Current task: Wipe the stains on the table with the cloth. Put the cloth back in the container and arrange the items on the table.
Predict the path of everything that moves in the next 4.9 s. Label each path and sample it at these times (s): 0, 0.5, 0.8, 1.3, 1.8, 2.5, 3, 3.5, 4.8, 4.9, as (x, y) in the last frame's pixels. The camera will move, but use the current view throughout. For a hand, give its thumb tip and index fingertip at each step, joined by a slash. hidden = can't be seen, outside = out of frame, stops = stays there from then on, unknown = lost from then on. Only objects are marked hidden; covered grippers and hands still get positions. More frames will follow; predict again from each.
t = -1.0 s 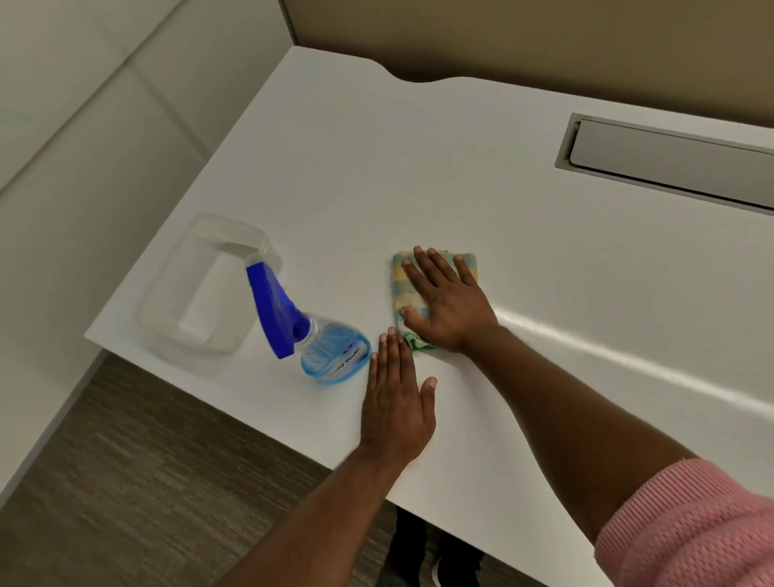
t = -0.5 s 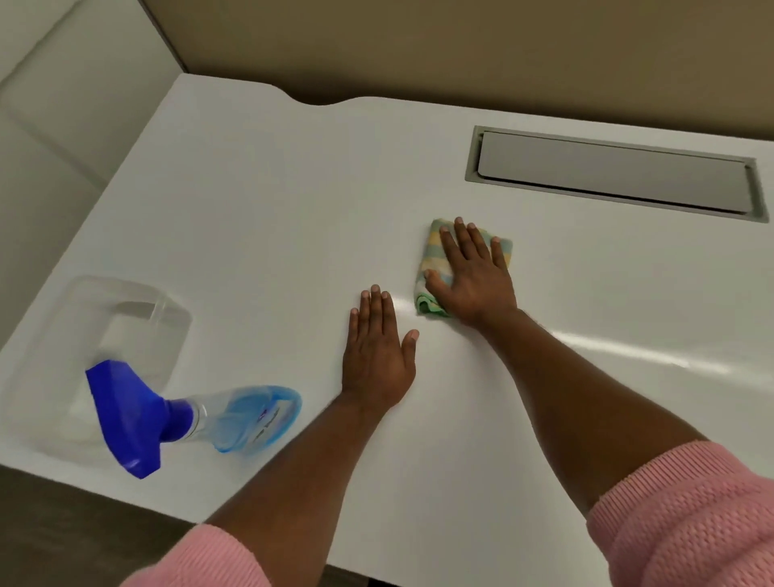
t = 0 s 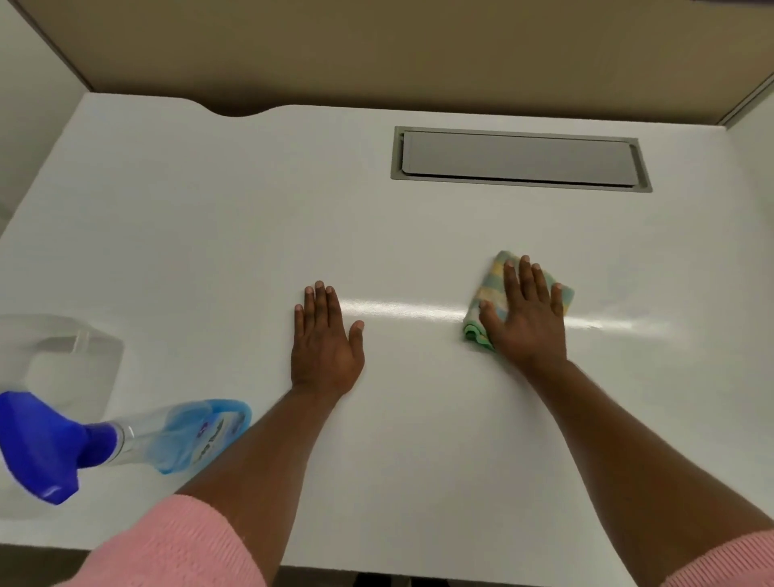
striped folded cloth: (514, 303) (471, 468) (489, 499) (567, 435) outside hidden hidden hidden outside outside
left hand: (353, 324)/(325, 293) (450, 422)/(431, 398) (486, 436)/(474, 426) (519, 329)/(501, 315) (631, 76)/outside unknown
right hand: (485, 309)/(509, 269) (437, 477)/(453, 413) (467, 498)/(504, 426) (561, 403)/(570, 358) (698, 231)/outside unknown

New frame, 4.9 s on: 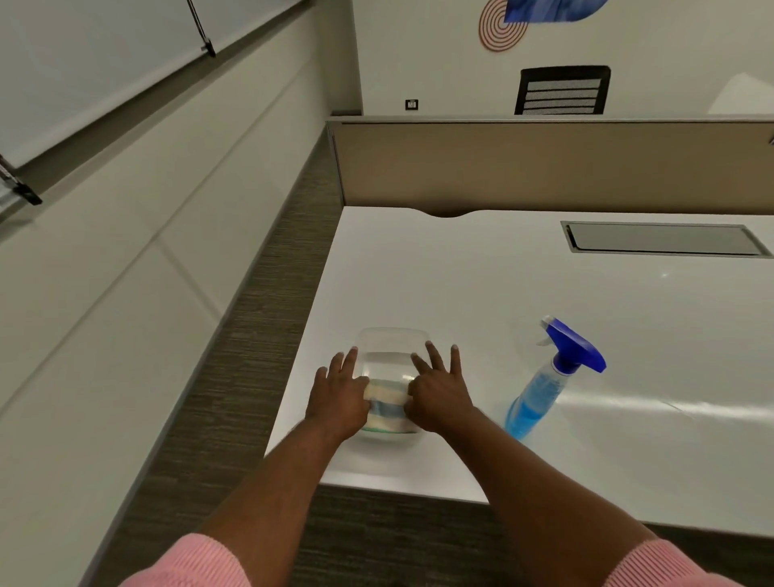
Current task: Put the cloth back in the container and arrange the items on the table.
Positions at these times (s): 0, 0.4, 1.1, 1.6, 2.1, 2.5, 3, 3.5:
blue spray bottle: (542, 390) (542, 390) (542, 390) (543, 388) (526, 382) (493, 344) (400, 302) (392, 335)
left hand: (371, 400)/(367, 378) (383, 398)/(372, 357) (520, 417)/(497, 359) (561, 417)/(533, 376) (536, 405)/(521, 375) (466, 375)/(414, 332) (433, 399)/(357, 353) (433, 399)/(358, 355)
right hand: (409, 402)/(415, 395) (404, 397)/(408, 379) (521, 411)/(527, 378) (552, 399)/(575, 365) (526, 376)/(531, 354) (482, 328)/(496, 308) (383, 289)/(410, 275) (370, 328)/(397, 314)

